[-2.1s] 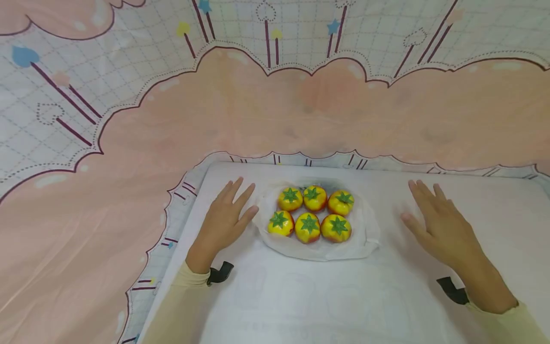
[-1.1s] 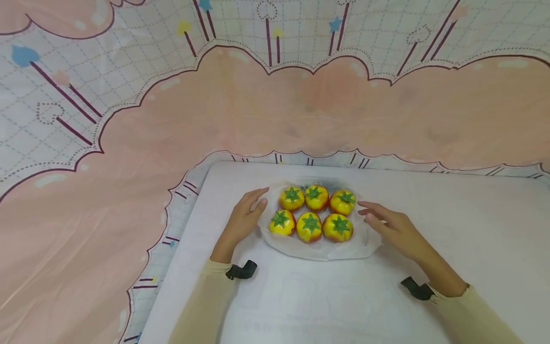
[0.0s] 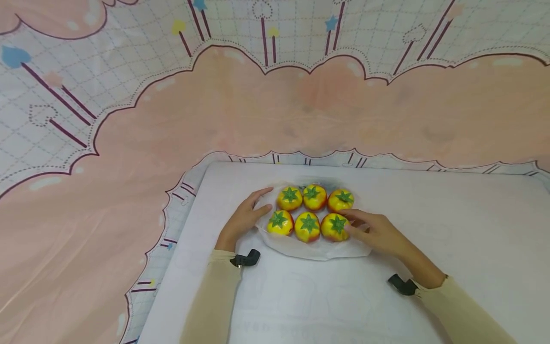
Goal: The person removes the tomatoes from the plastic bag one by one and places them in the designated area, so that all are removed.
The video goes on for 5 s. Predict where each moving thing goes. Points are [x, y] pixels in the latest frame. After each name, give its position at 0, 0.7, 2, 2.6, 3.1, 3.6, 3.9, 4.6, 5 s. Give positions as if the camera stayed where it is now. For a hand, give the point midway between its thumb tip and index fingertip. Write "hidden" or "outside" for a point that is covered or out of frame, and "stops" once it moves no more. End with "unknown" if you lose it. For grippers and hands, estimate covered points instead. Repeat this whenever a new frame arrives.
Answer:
yellow-red tomato: [334, 227] [335, 226] [341, 226] [349, 223] [353, 219] [361, 216] [364, 215] [370, 210] [375, 207]
right hand: [336, 222] [330, 227] [336, 227] [343, 222] [347, 219] [355, 215] [357, 213] [363, 208] [369, 206]

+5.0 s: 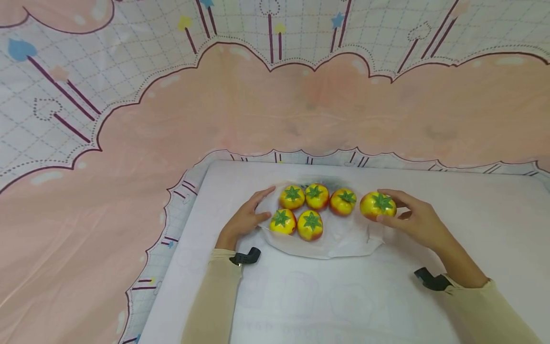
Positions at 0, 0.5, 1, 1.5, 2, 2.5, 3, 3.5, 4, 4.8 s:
yellow-red tomato: [378, 205] [384, 202] [389, 198] stops
right hand: [372, 204] [378, 201] [383, 195] stops

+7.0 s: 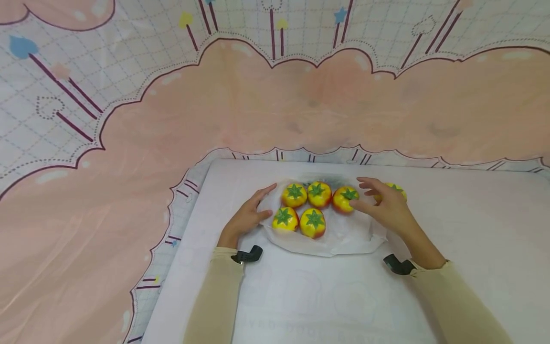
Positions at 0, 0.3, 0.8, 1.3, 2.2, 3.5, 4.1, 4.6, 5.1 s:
yellow-red tomato: [345, 200] [345, 200] [345, 198] [346, 199] [348, 199] [360, 199] [370, 194] [379, 195] [387, 196]
right hand: [348, 190] [342, 194] [339, 194] [338, 196] [340, 197] [351, 197] [361, 190] [370, 192] [379, 192]

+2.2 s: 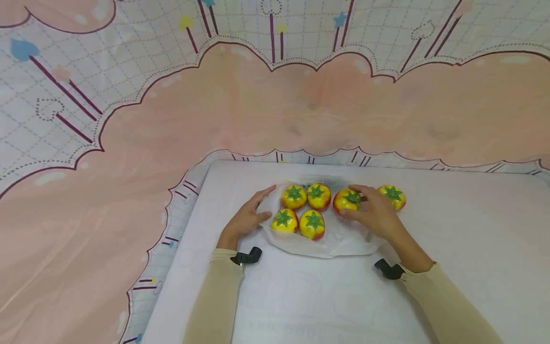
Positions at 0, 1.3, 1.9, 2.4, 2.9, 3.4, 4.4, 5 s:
yellow-red tomato: [347, 202] [359, 203] [369, 196] [378, 199] [386, 199] [398, 190] [420, 190] [426, 191]
right hand: [339, 200] [350, 200] [360, 193] [369, 195] [378, 195] [390, 187] [413, 185] [420, 185]

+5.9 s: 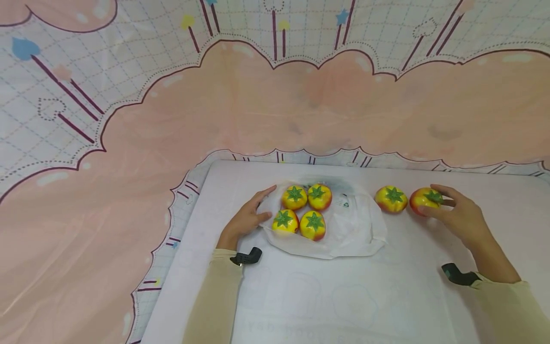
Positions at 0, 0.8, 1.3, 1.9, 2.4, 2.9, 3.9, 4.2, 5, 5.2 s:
right hand: [419, 195] [416, 196] [415, 198] [414, 198] [416, 197] [416, 192] [381, 186] [368, 187] [344, 190] [338, 192]

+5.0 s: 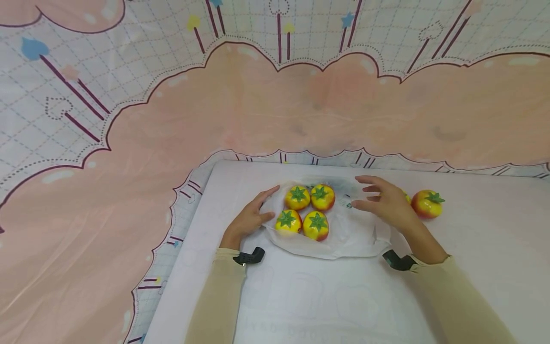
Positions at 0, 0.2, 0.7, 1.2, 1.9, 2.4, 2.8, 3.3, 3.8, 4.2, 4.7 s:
yellow-red tomato: [322, 198] [322, 198] [322, 198] [322, 198] [322, 197] [322, 197] [323, 197] [323, 196] [329, 195] [334, 193] [341, 190]
right hand: [348, 190] [341, 192] [328, 195] [319, 194] [314, 194] [314, 194] [315, 194] [315, 194] [321, 193] [326, 191] [333, 188]

